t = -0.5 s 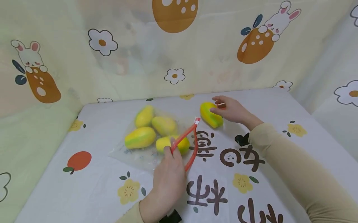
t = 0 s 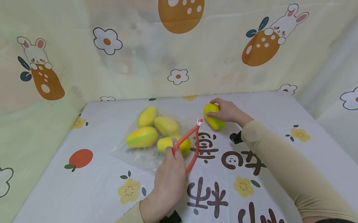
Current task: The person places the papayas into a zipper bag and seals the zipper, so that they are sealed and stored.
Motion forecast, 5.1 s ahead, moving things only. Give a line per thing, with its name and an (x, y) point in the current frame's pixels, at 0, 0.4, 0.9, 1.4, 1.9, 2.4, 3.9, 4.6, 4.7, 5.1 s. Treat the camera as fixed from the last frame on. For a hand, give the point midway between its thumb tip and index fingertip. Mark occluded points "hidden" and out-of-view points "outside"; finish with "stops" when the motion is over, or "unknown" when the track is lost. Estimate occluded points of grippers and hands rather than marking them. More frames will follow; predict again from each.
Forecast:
yellow-green papaya: (214, 116) (225, 120) (235, 134) (202, 159) (193, 160) (192, 146) (169, 153) stops
left hand: (185, 155) (185, 156) (186, 156) (186, 154) (187, 154) (189, 140) (196, 152) (199, 160) stops
right hand: (214, 108) (229, 111) (244, 129) (216, 153) (205, 155) (203, 145) (233, 110) (206, 115) (204, 116) (202, 113)

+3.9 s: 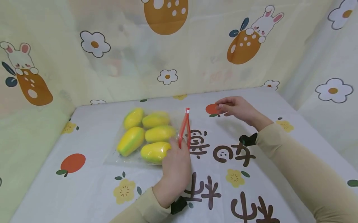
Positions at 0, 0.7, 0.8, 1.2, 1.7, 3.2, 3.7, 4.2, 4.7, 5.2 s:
clear zipper bag with red seal: (150, 138) (152, 139) (152, 138) (152, 138) (151, 138) (166, 136) (167, 134) (168, 133) stops
left hand: (188, 148) (191, 155) (191, 155) (193, 156) (189, 123) (192, 103) (185, 100) (184, 99) (186, 97) (190, 99)
right hand: (221, 106) (196, 113) (195, 113) (192, 111) (192, 109) (194, 107) (195, 124) (201, 142) (204, 156) (199, 132)

